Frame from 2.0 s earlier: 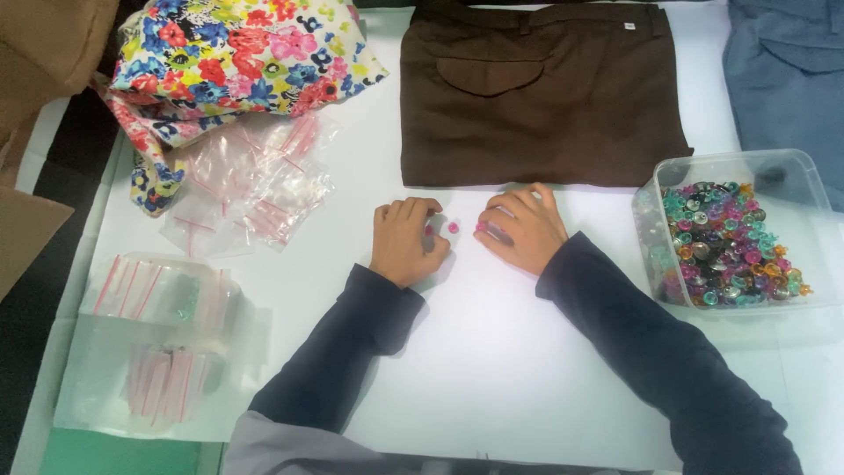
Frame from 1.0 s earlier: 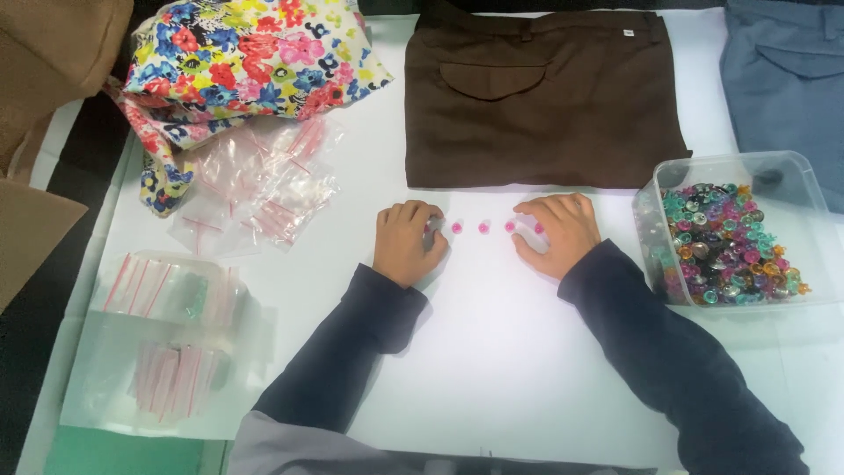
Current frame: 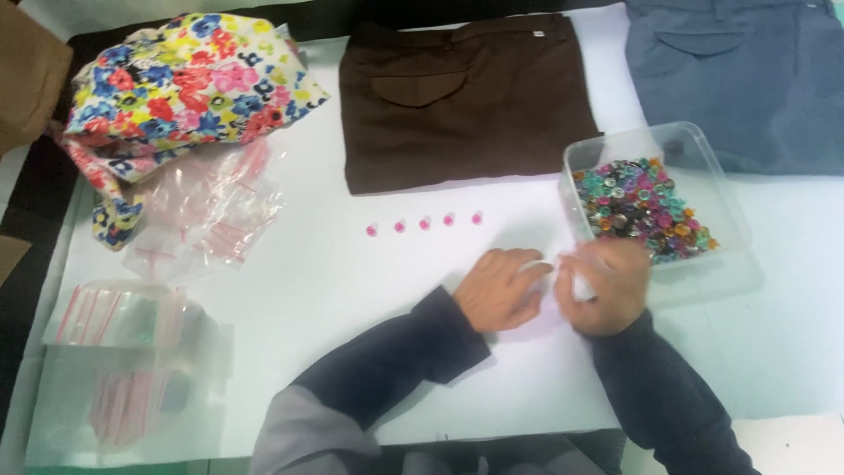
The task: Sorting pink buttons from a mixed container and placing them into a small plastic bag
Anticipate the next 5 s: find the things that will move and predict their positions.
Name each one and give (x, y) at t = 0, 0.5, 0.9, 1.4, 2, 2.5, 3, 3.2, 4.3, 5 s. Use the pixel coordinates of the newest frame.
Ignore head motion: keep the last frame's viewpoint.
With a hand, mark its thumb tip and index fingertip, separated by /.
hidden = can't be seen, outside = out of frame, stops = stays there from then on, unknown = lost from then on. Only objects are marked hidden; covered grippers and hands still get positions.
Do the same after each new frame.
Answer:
pink button: hidden hidden hidden hidden hidden hidden hidden (666, 183) (651, 193) (504, 256)
left hand: (542, 296)/(548, 266) (613, 247)/(615, 216) (616, 248)/(612, 194) (602, 214)/(602, 210) (635, 209)/(630, 187) (639, 186)/(655, 165) (649, 174)/(655, 158) (650, 173)/(653, 161) (658, 196)/(646, 191) (496, 259)/(494, 257)
right hand: (561, 268)/(563, 261) (625, 208)/(623, 191) (611, 237)/(615, 187) (626, 219)/(623, 195) (673, 188)/(655, 191) (680, 181)/(669, 177) (681, 179)/(662, 164) (676, 179)/(660, 166) (644, 204)/(650, 186) (510, 277)/(508, 256)

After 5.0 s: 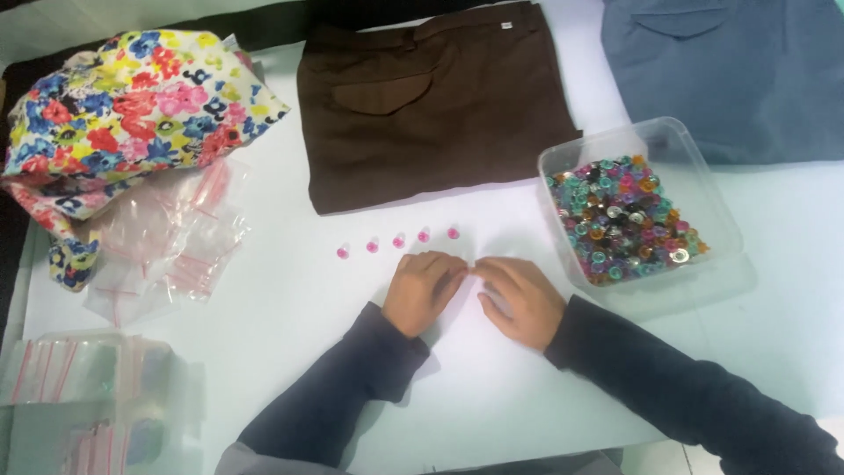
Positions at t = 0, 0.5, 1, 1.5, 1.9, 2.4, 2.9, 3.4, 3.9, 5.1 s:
pink button: (471, 270) (452, 265) (457, 267) (470, 263) stops
left hand: (463, 274)/(460, 272) (455, 276)/(453, 267) (453, 276)/(451, 259) (569, 306)/(571, 286) (603, 257)/(599, 216) (593, 241)/(593, 219) (604, 224)/(607, 180) (627, 215)/(627, 200) (631, 223)/(626, 216) (628, 218)/(624, 185)
right hand: (477, 294)/(472, 272) (458, 274)/(450, 252) (463, 275)/(456, 248) (585, 221)/(576, 214) (617, 221)/(621, 175) (603, 242)/(596, 194) (631, 208)/(612, 166) (593, 211)/(593, 178) (587, 224)/(593, 174) (639, 189)/(617, 158)

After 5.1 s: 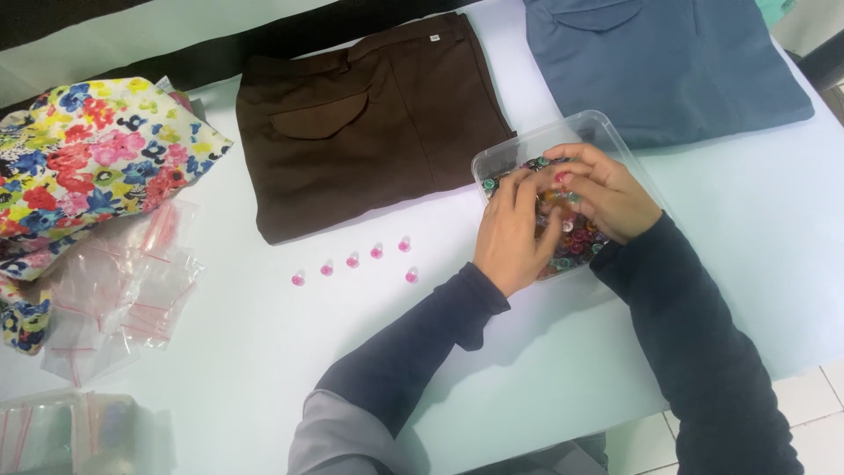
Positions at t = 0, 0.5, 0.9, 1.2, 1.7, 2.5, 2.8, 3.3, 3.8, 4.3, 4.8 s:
pink button: (562, 177) (558, 193) (556, 195) (549, 195) (492, 236) (394, 274) (398, 278) stops
left hand: (557, 211)/(549, 181) (560, 204)/(553, 191) (557, 205)/(551, 199) (549, 206)/(544, 193) (488, 240)/(486, 228) (400, 281)/(399, 272) (401, 286)/(403, 276) (406, 289)/(406, 276) (440, 312)/(438, 309) (561, 234)/(561, 209) (545, 217)/(538, 181)
right hand: (568, 182)/(545, 154) (567, 190)/(541, 140) (566, 185)/(535, 159) (556, 193)/(548, 188) (504, 235)/(493, 226) (412, 280)/(414, 267) (417, 282)/(412, 268) (421, 282)/(414, 267) (445, 290)/(437, 277) (570, 170)/(554, 160) (560, 222)/(546, 176)

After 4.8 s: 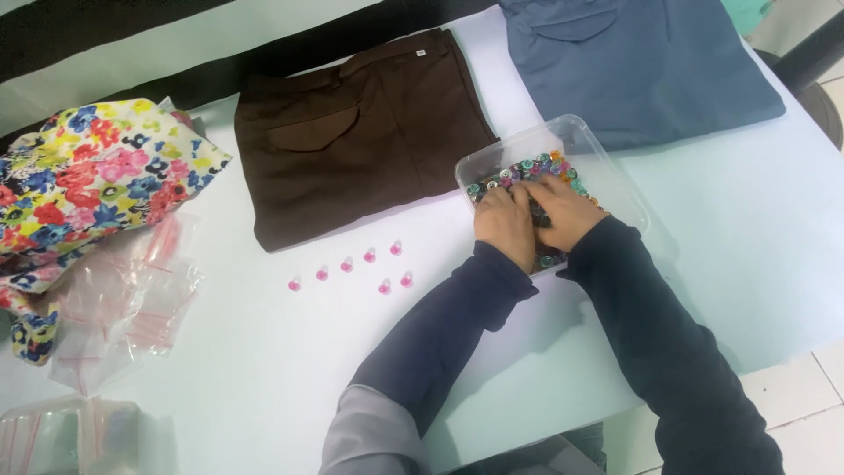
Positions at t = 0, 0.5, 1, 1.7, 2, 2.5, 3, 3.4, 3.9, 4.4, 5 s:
pink button: hidden hidden hidden hidden hidden hidden hidden (535, 190) (526, 185) (522, 184) (395, 293)
left hand: (520, 226)/(511, 191) (520, 214)/(519, 202) (520, 201)/(513, 168) (520, 200)/(526, 169) (537, 224)/(522, 214) (522, 225)/(514, 213) (524, 204)/(516, 175) (533, 197)/(529, 178) (526, 190)/(519, 187) (521, 196)/(515, 187) (408, 298)/(406, 294)
right hand: (533, 230)/(519, 186) (542, 202)/(526, 174) (544, 166)/(531, 159) (564, 187)/(530, 157) (544, 196)/(526, 183) (540, 213)/(524, 198) (549, 173)/(527, 165) (552, 180)/(533, 177) (541, 186)/(522, 175) (528, 190)/(525, 170) (402, 299)/(397, 293)

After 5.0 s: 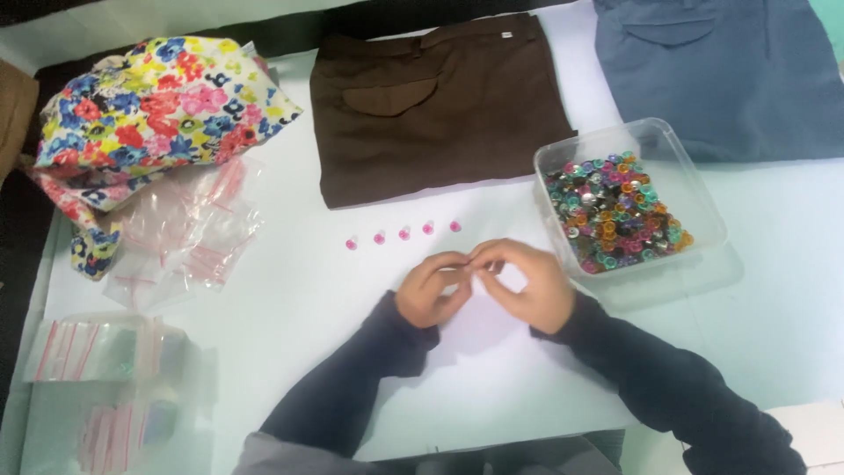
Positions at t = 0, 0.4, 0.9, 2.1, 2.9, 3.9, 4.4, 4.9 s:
pink button: (470, 267) hidden hidden (407, 264) (409, 265) (420, 263) stops
left hand: (472, 276)/(473, 271) (387, 257)/(392, 239) (410, 274)/(417, 264) (413, 270)/(416, 255) (415, 273)/(417, 261) (633, 276)/(647, 248) (602, 250)/(593, 209) (601, 243)/(603, 212)
right hand: (474, 274)/(471, 267) (417, 280)/(412, 263) (430, 276)/(424, 255) (438, 269)/(433, 256) (471, 265)/(462, 240) (643, 190)/(653, 159) (612, 230)/(610, 182) (605, 230)/(615, 217)

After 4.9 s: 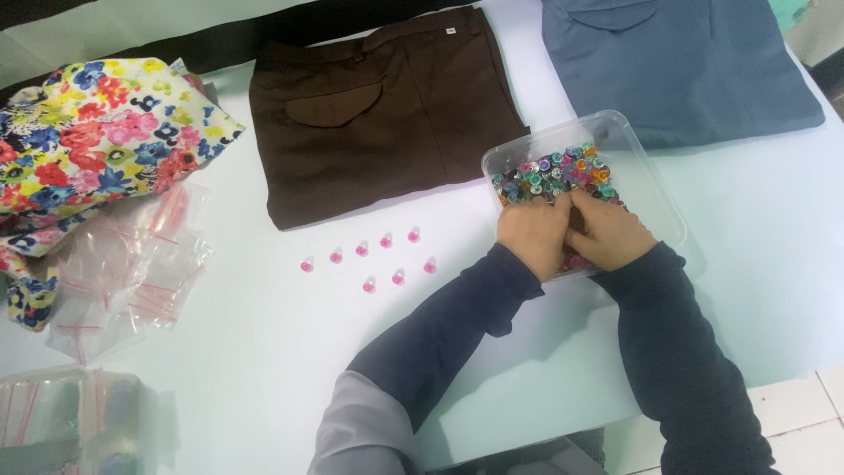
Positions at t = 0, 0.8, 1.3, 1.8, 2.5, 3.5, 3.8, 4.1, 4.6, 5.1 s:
pink button: hidden hidden hidden hidden hidden (562, 210) (525, 207) (420, 251) (338, 295) (340, 294)
left hand: (556, 244)/(555, 213) (558, 208)/(557, 200) (560, 210)/(556, 197) (560, 220)/(562, 198) (553, 245)/(558, 224) (568, 222)/(565, 184) (529, 215)/(532, 198) (424, 252)/(419, 244) (343, 301)/(344, 297) (344, 300)/(348, 292)
right hand: (558, 231)/(568, 216) (576, 199)/(568, 182) (593, 189)/(576, 165) (587, 198)/(575, 172) (579, 218)/(566, 196) (563, 214)/(568, 183) (529, 209)/(535, 173) (415, 258)/(409, 229) (370, 301)/(364, 282) (379, 295)/(372, 286)

